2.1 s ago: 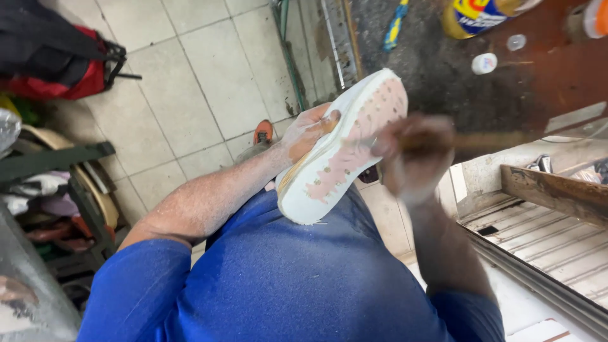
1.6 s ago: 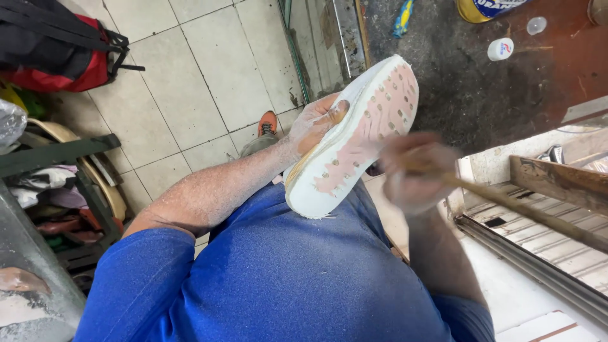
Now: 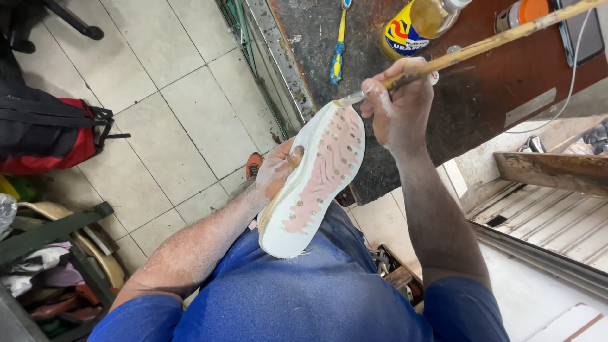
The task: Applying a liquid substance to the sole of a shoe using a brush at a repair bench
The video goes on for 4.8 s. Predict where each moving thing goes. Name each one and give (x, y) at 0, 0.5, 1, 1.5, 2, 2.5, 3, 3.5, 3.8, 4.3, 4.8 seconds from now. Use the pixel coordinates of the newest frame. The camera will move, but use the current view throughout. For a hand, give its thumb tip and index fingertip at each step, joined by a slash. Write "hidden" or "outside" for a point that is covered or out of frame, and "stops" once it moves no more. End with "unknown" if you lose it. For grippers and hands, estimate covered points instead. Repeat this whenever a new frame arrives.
white sneaker with pink sole: (313, 179) (306, 179) (313, 179) (311, 179) (314, 180) (308, 184) (296, 193) (307, 182) (311, 175) (322, 181) (317, 186)
long wooden-handled brush: (470, 50) (437, 89) (466, 54) (421, 139) (441, 196) outside outside outside outside (441, 220) (437, 222)
left hand: (303, 155)/(311, 151) (303, 144)/(313, 132) (305, 150)/(315, 136) (305, 147)/(313, 132) (308, 149)/(318, 135) (256, 275)/(268, 180) (251, 263)/(265, 176) (273, 237)/(260, 177) (291, 233)/(259, 172) (310, 240)/(281, 179) (294, 234)/(281, 183)
right hand: (367, 76)/(388, 76) (315, 147)/(335, 133) (368, 75)/(386, 73) (318, 185)/(337, 178) (312, 243)/(327, 219) outside outside outside outside (376, 225)/(389, 207) (342, 187)/(366, 191)

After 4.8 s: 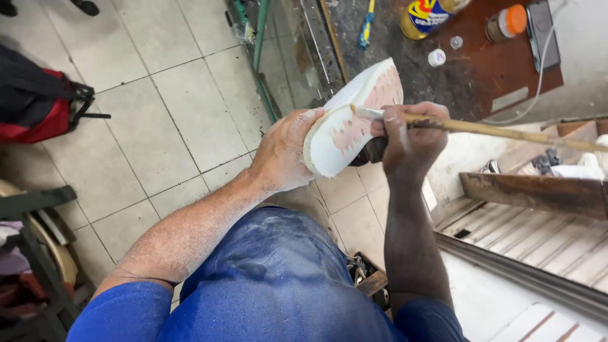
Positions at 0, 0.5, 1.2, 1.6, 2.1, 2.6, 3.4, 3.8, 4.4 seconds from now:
long wooden-handled brush: (475, 128) (471, 142) (494, 137) (470, 186) (433, 177) (446, 205) (491, 110) (478, 142) (505, 59)
left hand: (324, 168)/(323, 111) (331, 167)/(330, 107) (332, 165)/(336, 105) (336, 162)/(336, 101) (332, 160)/(334, 98) (338, 171)/(333, 101) (326, 166)/(329, 108) (320, 167)/(320, 109) (307, 168)/(310, 115)
right hand: (389, 104)/(408, 111) (366, 122)/(390, 125) (395, 103)/(414, 110) (356, 146)/(378, 147) (352, 168)/(373, 168) (347, 184)/(356, 191) (407, 85)/(424, 92) (379, 106)/(393, 109) (420, 51)/(432, 56)

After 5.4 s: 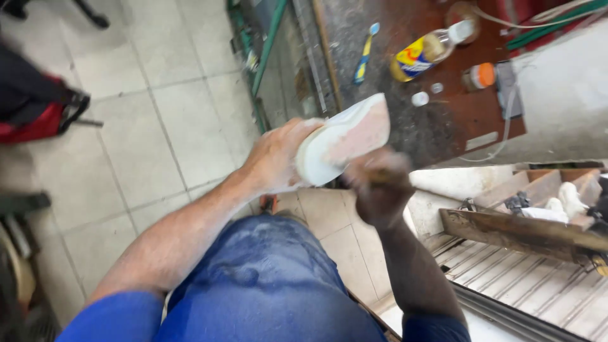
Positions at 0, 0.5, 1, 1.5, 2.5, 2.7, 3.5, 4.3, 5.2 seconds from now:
white sneaker with pink sole: (345, 137) (352, 155) (351, 147) (385, 143) stops
long wooden-handled brush: (418, 195) outside outside outside (474, 76) (476, 46) (486, 68) (474, 44) (467, 38)
left hand: (314, 183)/(325, 123) (307, 177)/(318, 117) (315, 106)/(341, 136) (357, 155)/(368, 106) (357, 150)/(370, 106) (360, 151)/(371, 107) (358, 142)/(367, 101) stops
right hand: (345, 171)/(363, 170) (547, 42)/(550, 35) (480, 15)/(486, 13) outside (385, 108)/(389, 99) (393, 74)/(404, 69) (408, 81)/(420, 83) (386, 91)/(400, 85) (378, 105)/(390, 92)

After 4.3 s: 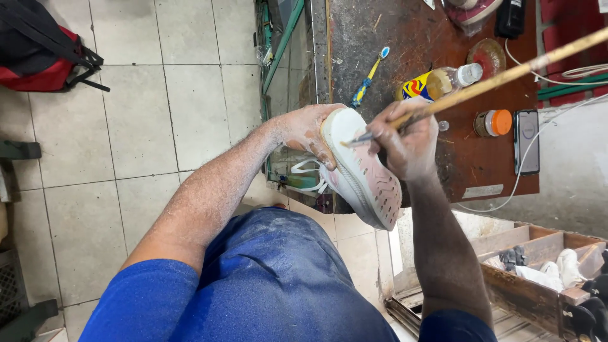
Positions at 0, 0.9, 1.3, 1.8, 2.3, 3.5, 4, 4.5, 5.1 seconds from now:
white sneaker with pink sole: (361, 171) (362, 172) (360, 171) (362, 172) (366, 175) (360, 172) (363, 170) (362, 170) (376, 181)
long wooden-handled brush: (475, 89) (468, 81) (393, 49) (285, 49) (266, 73) (480, 146) (495, 126) (502, 123) outside
left hand: (340, 171)/(359, 129) (338, 169)/(356, 127) (340, 174)/(359, 131) (343, 178)/(360, 137) (337, 167)/(356, 129) (342, 172)/(359, 132) (341, 177)/(362, 132) (340, 174)/(361, 131) (341, 176)/(378, 136)
right hand: (371, 120)/(388, 117) (359, 134)/(374, 122) (386, 113)/(383, 113) (362, 99)/(349, 97) (349, 115)/(341, 109) (360, 128)/(382, 128) (394, 109)/(413, 112) (397, 107)/(412, 111) (583, 97)/(601, 94)

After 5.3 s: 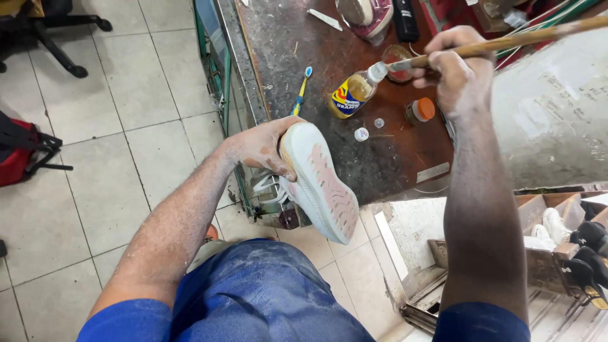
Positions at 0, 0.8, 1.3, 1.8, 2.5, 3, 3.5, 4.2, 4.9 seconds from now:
long wooden-handled brush: (498, 45) (494, 20) (436, 123) (398, 129) (396, 80) (417, 116) (410, 80) (390, 76) (389, 95)
left hand: (292, 180)/(310, 135) (293, 187)/(309, 140) (296, 184)/(311, 137) (307, 186)/(316, 140) (292, 183)/(310, 135) (305, 186)/(316, 137) (302, 186)/(313, 138) (305, 189)/(314, 142) (300, 186)/(312, 137)
right hand: (436, 60)/(430, 55) (449, 38)/(445, 34) (431, 107)/(423, 112) (326, 158)/(333, 149) (325, 109)/(335, 106) (343, 122)/(353, 118) (326, 107)/(339, 103) (317, 106)/(327, 104) (300, 144)/(310, 137)

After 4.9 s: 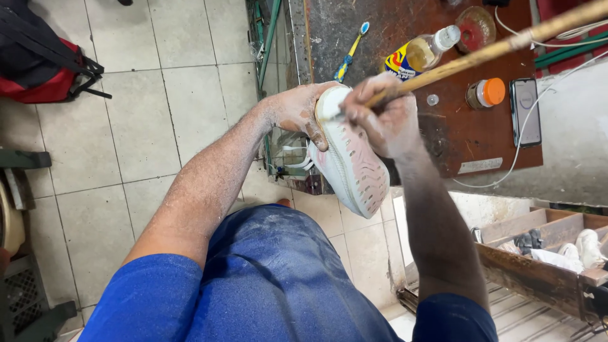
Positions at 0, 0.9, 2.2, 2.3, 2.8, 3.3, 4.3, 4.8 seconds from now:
white sneaker with pink sole: (351, 155) (350, 153) (350, 157) (350, 157) (350, 156) (349, 152) (354, 137) (324, 136)
long wooden-handled brush: (465, 63) (467, 124) outside outside (533, 3) (570, 76) (493, 198) (451, 224)
left hand: (332, 153)/(356, 101) (333, 156)/(358, 103) (322, 153)/(349, 107) (322, 153)/(349, 107) (321, 152)/(347, 106) (324, 151)/(349, 101) (323, 141)/(346, 80) (279, 171)/(287, 105)
right hand: (344, 105)/(357, 99) (355, 139)/(375, 132) (530, 0)/(512, 2) (532, 2)/outside (475, 15)/(474, 26) (521, 57)/(554, 54) (413, 182)/(418, 176) (388, 174)/(400, 184)

